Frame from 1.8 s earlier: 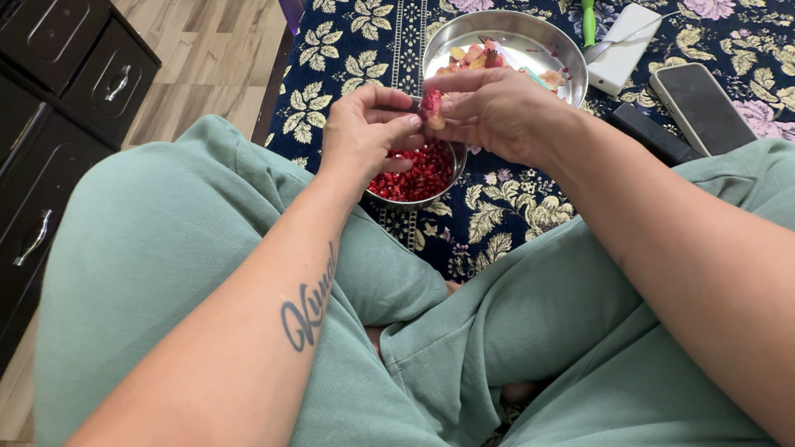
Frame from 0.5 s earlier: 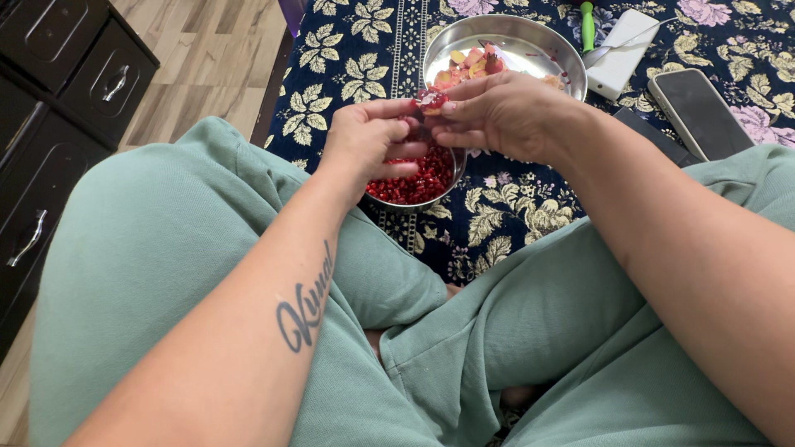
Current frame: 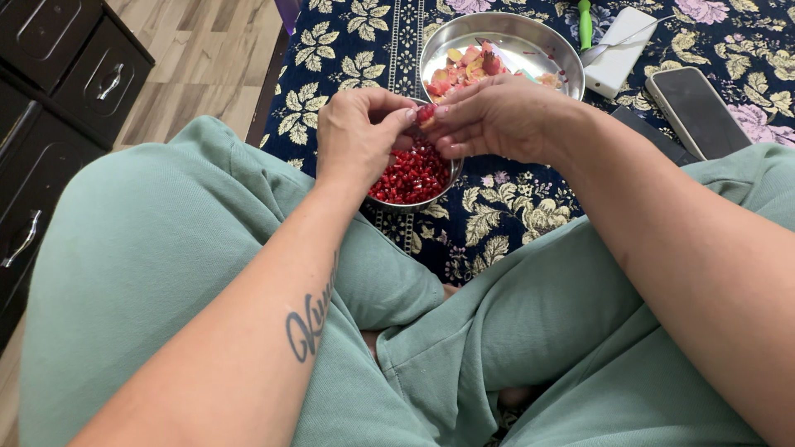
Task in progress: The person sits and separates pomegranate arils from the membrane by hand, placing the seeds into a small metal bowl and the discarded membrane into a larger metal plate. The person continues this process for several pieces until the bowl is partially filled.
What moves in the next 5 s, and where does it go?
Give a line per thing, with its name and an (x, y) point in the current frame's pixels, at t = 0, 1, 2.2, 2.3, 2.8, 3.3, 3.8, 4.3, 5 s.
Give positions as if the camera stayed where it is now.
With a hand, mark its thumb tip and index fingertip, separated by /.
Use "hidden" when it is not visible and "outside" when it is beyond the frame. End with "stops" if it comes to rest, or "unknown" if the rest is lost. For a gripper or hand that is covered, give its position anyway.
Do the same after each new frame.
small pomegranate piece: (425, 115) (510, 72) (489, 60) (509, 47) (426, 75) (440, 59) (497, 23) (533, 4) (504, 12)
left hand: (410, 111)/(413, 106) (438, 97)/(438, 75) (385, 159)/(380, 154) (389, 148)/(381, 145) (397, 135)/(397, 138) (388, 149)/(381, 148) (414, 124)/(406, 118) (396, 95)/(403, 81) (384, 151)/(390, 145)
right hand: (443, 110)/(438, 111) (530, 73)/(520, 68) (510, 62)/(497, 60) (529, 46)/(515, 45) (448, 70)/(426, 80) (455, 61)/(435, 72) (513, 25)/(493, 37) (548, 7)/(529, 14) (520, 16)/(499, 25)

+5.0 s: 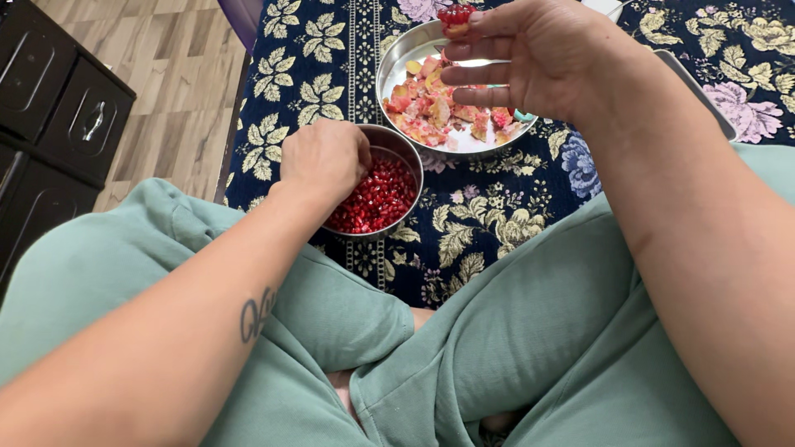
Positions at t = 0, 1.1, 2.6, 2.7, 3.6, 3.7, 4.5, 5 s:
small pomegranate piece: (456, 20) (455, 34) (383, 150) (384, 149) (383, 153) stops
left hand: (359, 171)/(365, 164) (384, 102)/(385, 74) (375, 166)/(379, 143) (379, 162)/(378, 144) (374, 154)/(377, 146) (372, 152)/(378, 143) (371, 162)/(377, 139) (359, 158)/(376, 132)
right hand: (472, 22)/(453, 34) (470, 35)/(456, 36) (398, 143)/(392, 146) (396, 142)/(393, 145) (397, 144)/(390, 145) (398, 145)/(391, 144) (392, 145)/(389, 145) (402, 144)/(394, 137)

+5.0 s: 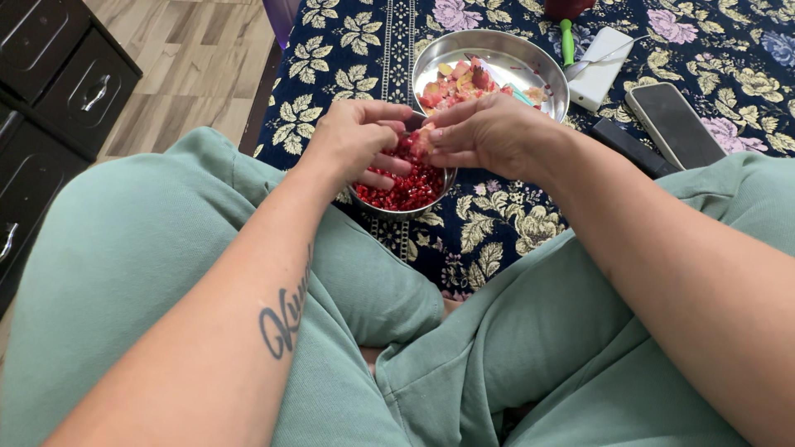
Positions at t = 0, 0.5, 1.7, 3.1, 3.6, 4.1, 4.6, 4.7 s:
small pomegranate piece: (419, 140) (419, 131) (414, 130) (425, 112) (414, 125) (419, 122) stops
left hand: (395, 138)/(411, 117) (397, 137)/(409, 114) (407, 127)/(404, 118) (406, 120)/(398, 102) (404, 121)/(396, 103) (394, 150)/(392, 108) (407, 108)/(412, 96) (410, 116)/(411, 106)
right hand: (437, 130)/(427, 126) (435, 128)/(428, 115) (419, 145)/(426, 125) (435, 119)/(438, 101) (423, 120)/(420, 120) (511, 95)/(516, 95) (433, 118)/(441, 90) (430, 122)/(435, 99)

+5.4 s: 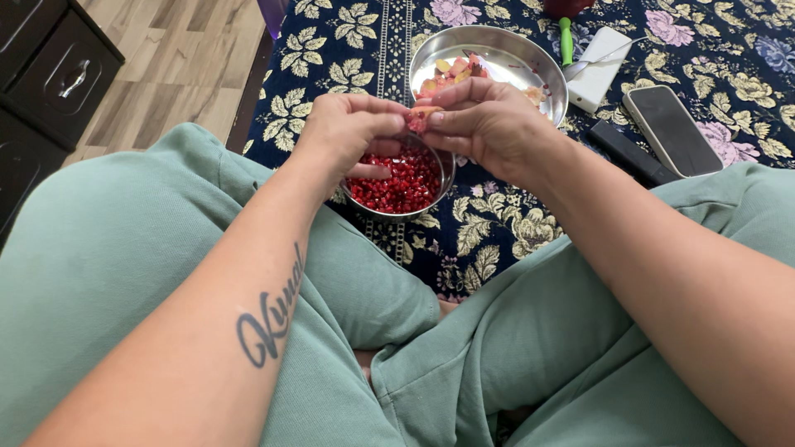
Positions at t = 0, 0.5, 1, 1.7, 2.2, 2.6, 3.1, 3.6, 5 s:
small pomegranate piece: (420, 119) (417, 121) (414, 123) (416, 128) (414, 141) (412, 130) (422, 121) (424, 134) (411, 137)
left hand: (399, 118)/(404, 115) (401, 113)/(407, 123) (399, 121)/(409, 122) (403, 123)/(412, 127) (408, 134)/(403, 143) (394, 124)/(404, 127) (398, 134)/(407, 121) (419, 132)/(417, 126) (407, 127)/(407, 131)
right hand: (437, 115)/(439, 103) (432, 117)/(437, 106) (434, 122)/(438, 116) (435, 126)/(424, 116) (426, 138)/(420, 129) (433, 127)/(424, 117) (441, 111)/(434, 104) (437, 116)/(431, 119) (418, 128)/(423, 125)

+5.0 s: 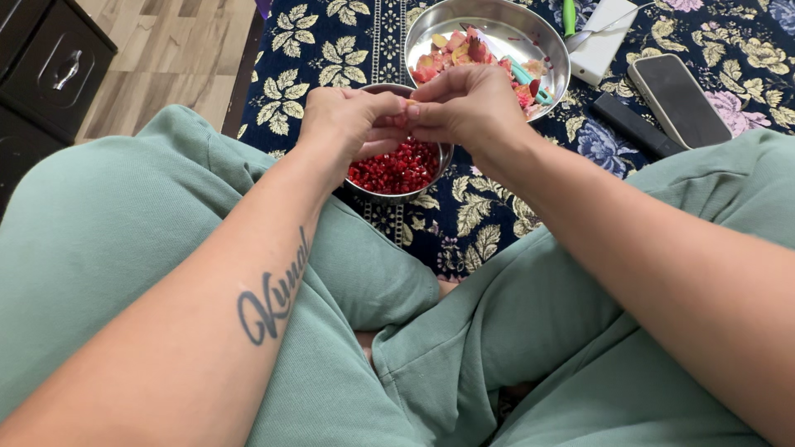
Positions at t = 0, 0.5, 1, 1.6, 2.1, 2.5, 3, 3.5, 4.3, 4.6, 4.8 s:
small pomegranate piece: (404, 115) (406, 101) (403, 112) (405, 103) (436, 85) hidden hidden hidden hidden hidden hidden
whole red pomegranate: outside outside outside outside outside outside outside outside outside outside (437, 19)
left hand: (399, 105)/(399, 110) (397, 101)/(404, 102) (401, 103)/(399, 113) (390, 103)/(401, 96) (433, 86)/(420, 80) (461, 71)/(466, 67) (476, 87)/(471, 68) (472, 72)/(473, 45) (462, 46)/(448, 30) outside/(456, 15) outside/(457, 22)
right hand: (410, 106)/(415, 102) (408, 101)/(423, 100) (409, 115)/(415, 110) (423, 96)/(431, 89) (449, 86)/(452, 84) (512, 86)/(510, 72) (507, 93)/(501, 80) (502, 80)/(495, 61) outside (476, 24)/outside (515, 46)/(519, 42)

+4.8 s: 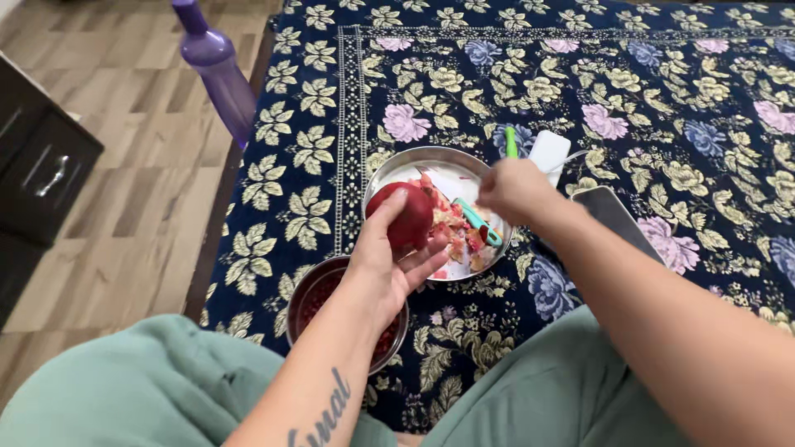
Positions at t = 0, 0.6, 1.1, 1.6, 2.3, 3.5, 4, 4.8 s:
whole red pomegranate: (400, 215) (411, 238) (415, 237) (410, 230) (420, 221) (411, 236) (413, 233) (432, 233)
knife with teal handle: (467, 211) (473, 244) (478, 217) (454, 211) (485, 328) (462, 215) (595, 184) (471, 225)
left hand: (400, 188)/(418, 209) (407, 216)/(412, 221) (404, 216)/(409, 215) (383, 204)/(418, 218) (409, 184)/(410, 199) (408, 201)/(388, 229) (406, 199)/(385, 223) (408, 197)/(437, 223)
right hand: (474, 204)/(478, 197) (474, 248)/(487, 243) (481, 232)/(476, 223) (440, 217)/(438, 224) (455, 207)/(455, 263) (471, 215)/(491, 242) (587, 207)/(605, 202) (451, 233)/(462, 253)

